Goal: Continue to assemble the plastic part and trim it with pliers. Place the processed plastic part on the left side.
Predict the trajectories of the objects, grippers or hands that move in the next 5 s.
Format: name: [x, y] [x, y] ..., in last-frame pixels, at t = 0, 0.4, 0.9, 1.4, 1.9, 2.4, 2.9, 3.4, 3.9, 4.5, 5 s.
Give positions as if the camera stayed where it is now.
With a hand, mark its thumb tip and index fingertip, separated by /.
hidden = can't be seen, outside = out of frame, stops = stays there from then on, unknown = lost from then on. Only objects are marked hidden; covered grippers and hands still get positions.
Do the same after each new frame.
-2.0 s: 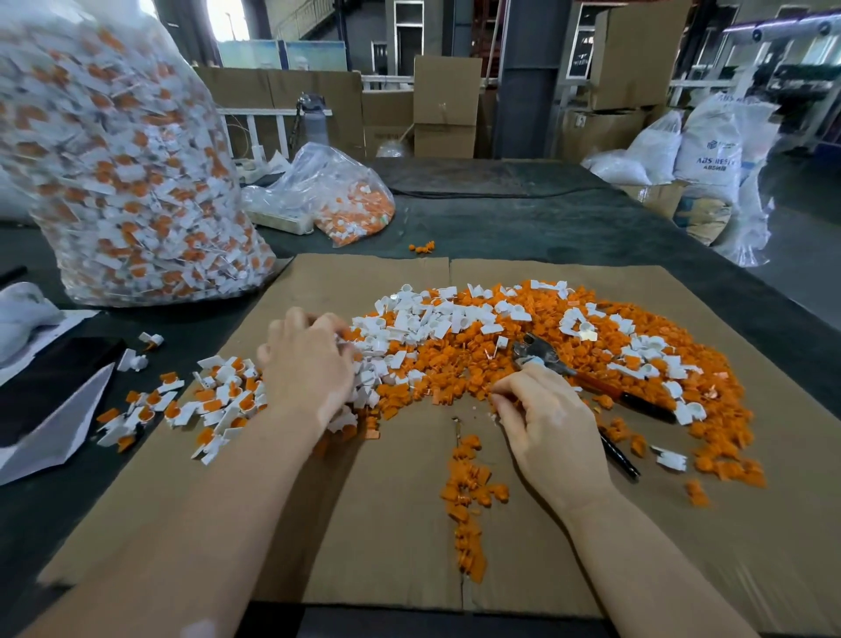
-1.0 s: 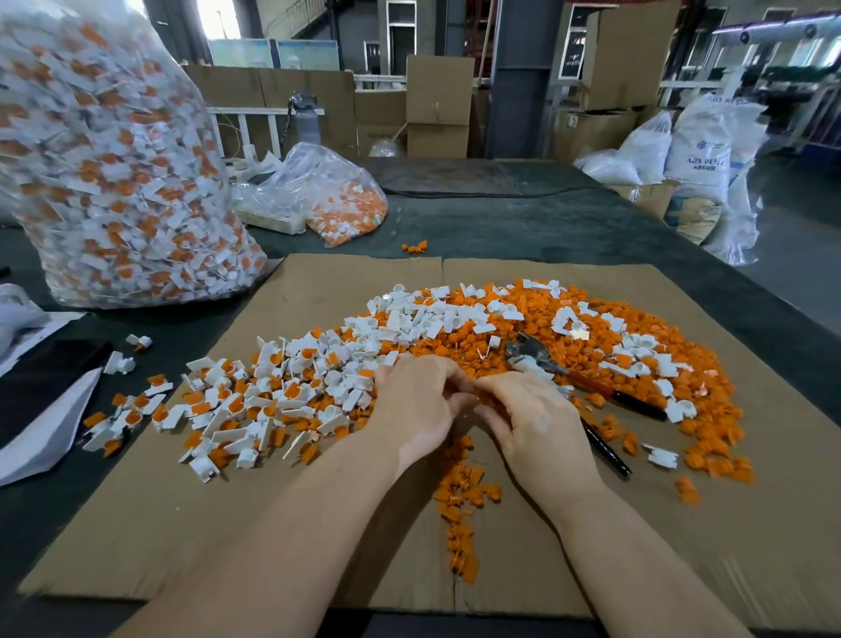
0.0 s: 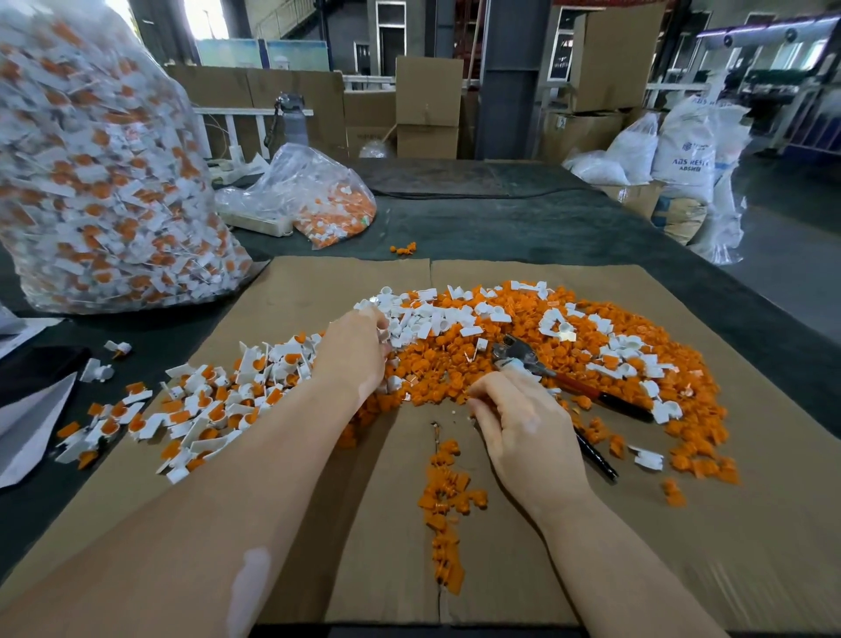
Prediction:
pliers with red and black handles: [541, 371] [541, 371] [541, 371] [541, 371] [541, 371] [541, 371] [541, 383] [526, 363] [501, 382] [501, 388] [539, 386]
white plastic clip: hidden [387, 333] [458, 389] [465, 393] [455, 391] [453, 388] [450, 378] [447, 365] [434, 343] [434, 349] [445, 376]
small orange plastic insert: hidden hidden hidden [475, 400] [466, 396] [463, 392] [460, 382] [456, 367] hidden hidden hidden
left hand: [382, 334]/[385, 318] [388, 329]/[390, 325] [453, 382]/[463, 373] [464, 391]/[469, 380] [451, 385]/[460, 375] [463, 386]/[464, 379] [455, 379]/[455, 368] [452, 365]/[448, 357] [438, 345]/[436, 340] [438, 351]/[436, 343] [433, 373]/[444, 359]
right hand: [474, 399]/[475, 403] [475, 398]/[476, 400] [483, 389]/[483, 387] [474, 404]/[489, 421] [466, 405]/[465, 377] [468, 402]/[462, 380] [542, 401]/[567, 383] [512, 367]/[538, 376] [492, 390]/[499, 423] [476, 395]/[502, 408] [514, 395]/[565, 380]

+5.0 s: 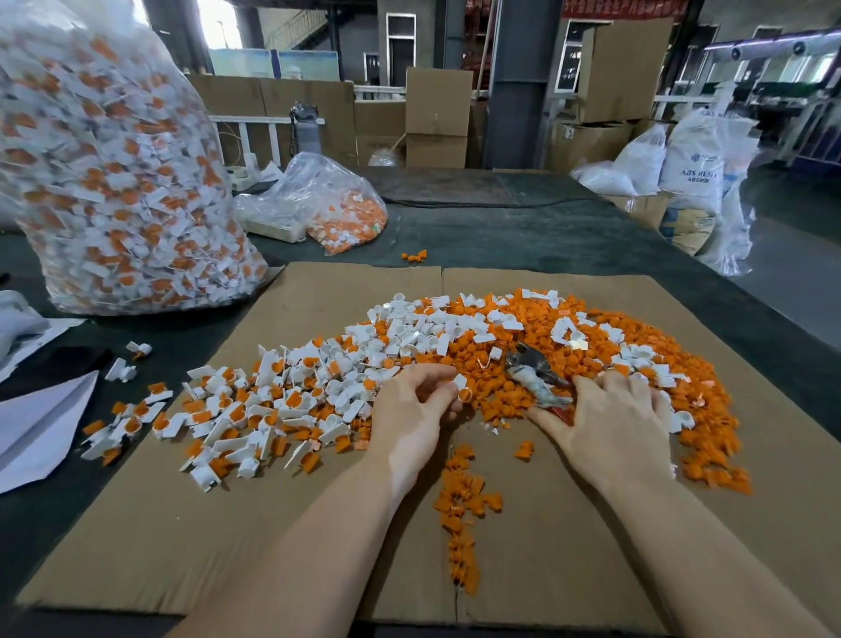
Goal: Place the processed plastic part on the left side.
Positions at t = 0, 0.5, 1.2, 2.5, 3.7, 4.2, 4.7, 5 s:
white plastic clip: [460, 381] [469, 390] [468, 399] hidden hidden hidden hidden hidden
white plastic clip: hidden hidden hidden hidden [451, 364] [466, 399] stops
left hand: [448, 379]/[458, 365] [475, 403]/[478, 370] [475, 395]/[481, 377] [455, 376]/[448, 392] [449, 368]/[446, 365] [464, 396]/[472, 388] stops
right hand: [527, 402]/[577, 388] [479, 402]/[476, 398] [480, 401]/[482, 396] [470, 410]/[469, 390] [492, 393]/[484, 383] [482, 400]/[490, 411] [473, 406]/[478, 399] [476, 409]/[472, 395]

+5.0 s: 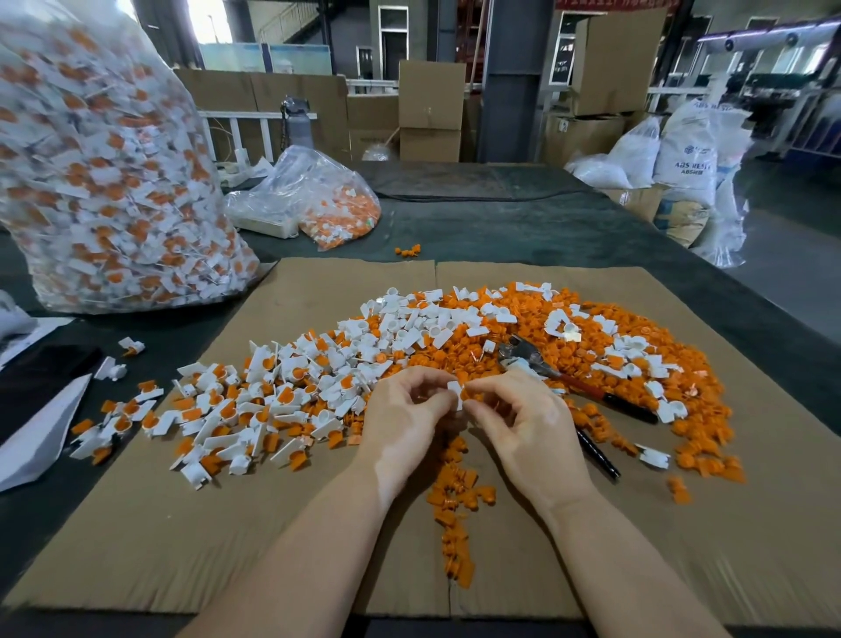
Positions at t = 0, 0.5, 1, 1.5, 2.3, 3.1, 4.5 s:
pliers with red and black handles: [547, 372] [547, 372] [547, 372] [547, 372] [547, 384] [510, 376] [533, 378]
white plastic clip: [455, 392] [464, 393] [455, 388] [457, 392] [449, 375] [438, 340] [443, 372]
small orange plastic insert: [465, 393] [473, 397] [467, 389] [468, 393] [460, 378] hidden [452, 377]
left hand: [454, 390]/[462, 381] [468, 392]/[473, 385] [453, 385]/[466, 371] [461, 389]/[468, 378] [459, 380]/[455, 371] [444, 343]/[442, 337] [438, 368]/[446, 348]
right hand: [469, 401]/[465, 388] [479, 404]/[488, 420] [466, 397]/[469, 389] [469, 398]/[461, 373] [541, 393]/[580, 380] [496, 378]/[504, 410] [515, 379]/[547, 370]

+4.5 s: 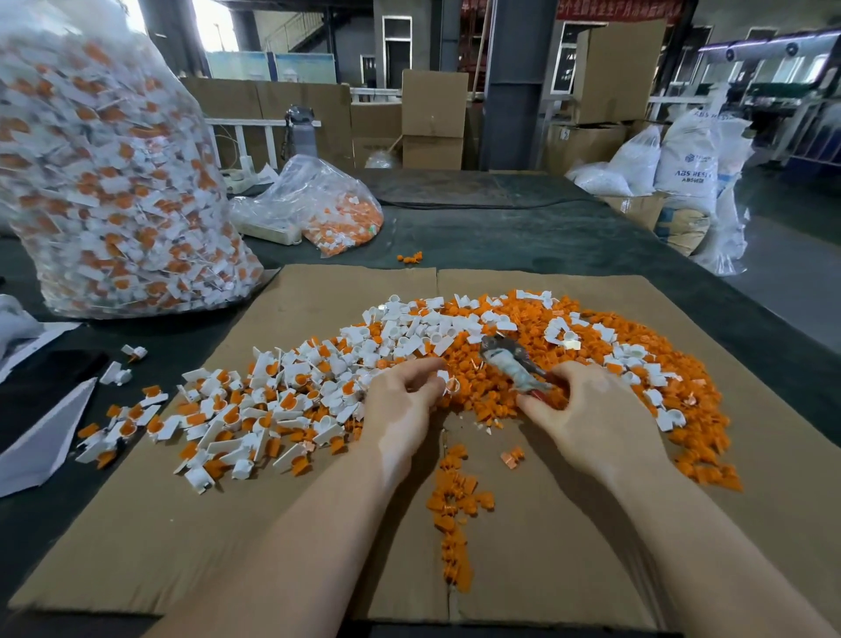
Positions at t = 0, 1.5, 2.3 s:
white plastic clip: [444, 379] [463, 408] hidden
left hand: [439, 375]/[447, 355] [483, 417]/[488, 388] [403, 380]/[381, 351]
right hand: [514, 387]/[546, 378] [481, 413]/[473, 412] [492, 401]/[489, 396]

